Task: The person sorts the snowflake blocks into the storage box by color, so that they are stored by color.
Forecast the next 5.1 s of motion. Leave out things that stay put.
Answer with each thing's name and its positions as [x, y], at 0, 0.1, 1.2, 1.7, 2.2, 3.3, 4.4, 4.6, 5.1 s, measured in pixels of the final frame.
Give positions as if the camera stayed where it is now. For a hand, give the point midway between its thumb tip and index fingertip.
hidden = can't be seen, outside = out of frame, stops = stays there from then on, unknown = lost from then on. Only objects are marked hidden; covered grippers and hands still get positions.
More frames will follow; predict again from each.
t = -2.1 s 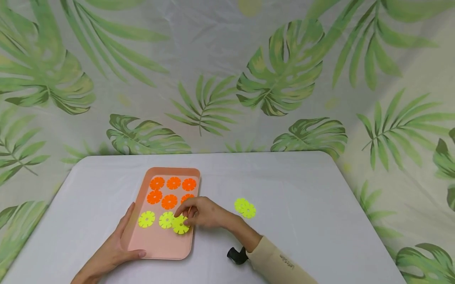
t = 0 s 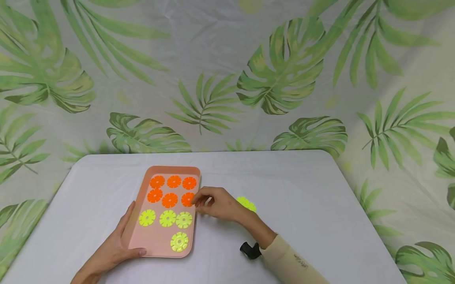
yellow snowflake block: [250, 207] [250, 207] [250, 207] [250, 207] [250, 207] [248, 208] [247, 202] [247, 201] [238, 198]
right hand: [198, 206] [201, 205] [228, 199] [238, 197] [248, 197] [245, 203] [246, 199] [246, 197] [241, 195]

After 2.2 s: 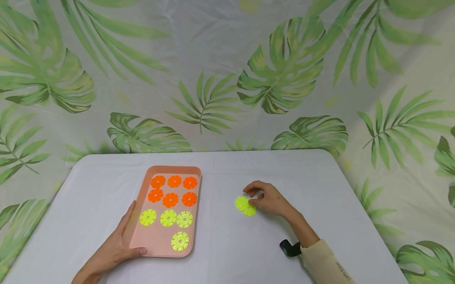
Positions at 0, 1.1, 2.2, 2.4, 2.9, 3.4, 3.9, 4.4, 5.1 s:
yellow snowflake block: [249, 208] [248, 208] [248, 201] [248, 201] [238, 198] [230, 196] [219, 198] [208, 201] [190, 210]
right hand: [249, 197] [246, 203] [246, 198] [247, 197] [241, 195] [233, 192] [223, 193] [213, 197] [196, 207]

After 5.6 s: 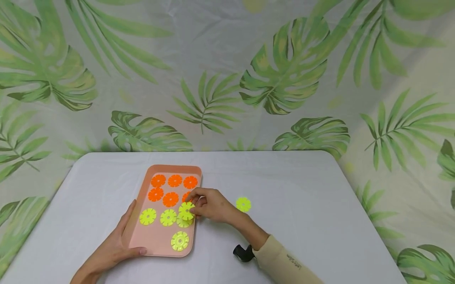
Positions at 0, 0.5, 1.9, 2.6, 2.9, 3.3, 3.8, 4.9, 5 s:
yellow snowflake block: [187, 211] [177, 218] [164, 235] stops
right hand: [192, 208] [181, 214] [169, 227] [180, 210] [193, 202] [210, 194] [223, 193] [239, 197] [240, 197]

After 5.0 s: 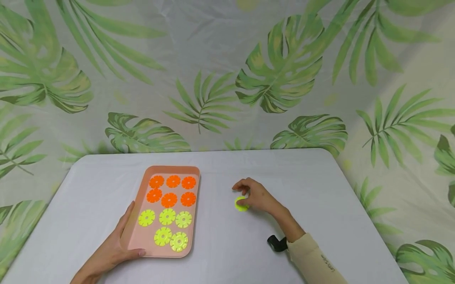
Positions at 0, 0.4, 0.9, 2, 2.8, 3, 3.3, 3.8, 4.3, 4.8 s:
yellow snowflake block: [242, 204] [242, 204] [244, 204] [233, 197] [215, 194] [209, 196] [202, 198] [188, 202] [176, 205] [166, 214]
right hand: [238, 196] [241, 201] [243, 203] [236, 194] [218, 191] [214, 192] [207, 194] [195, 199] [182, 203] [173, 211]

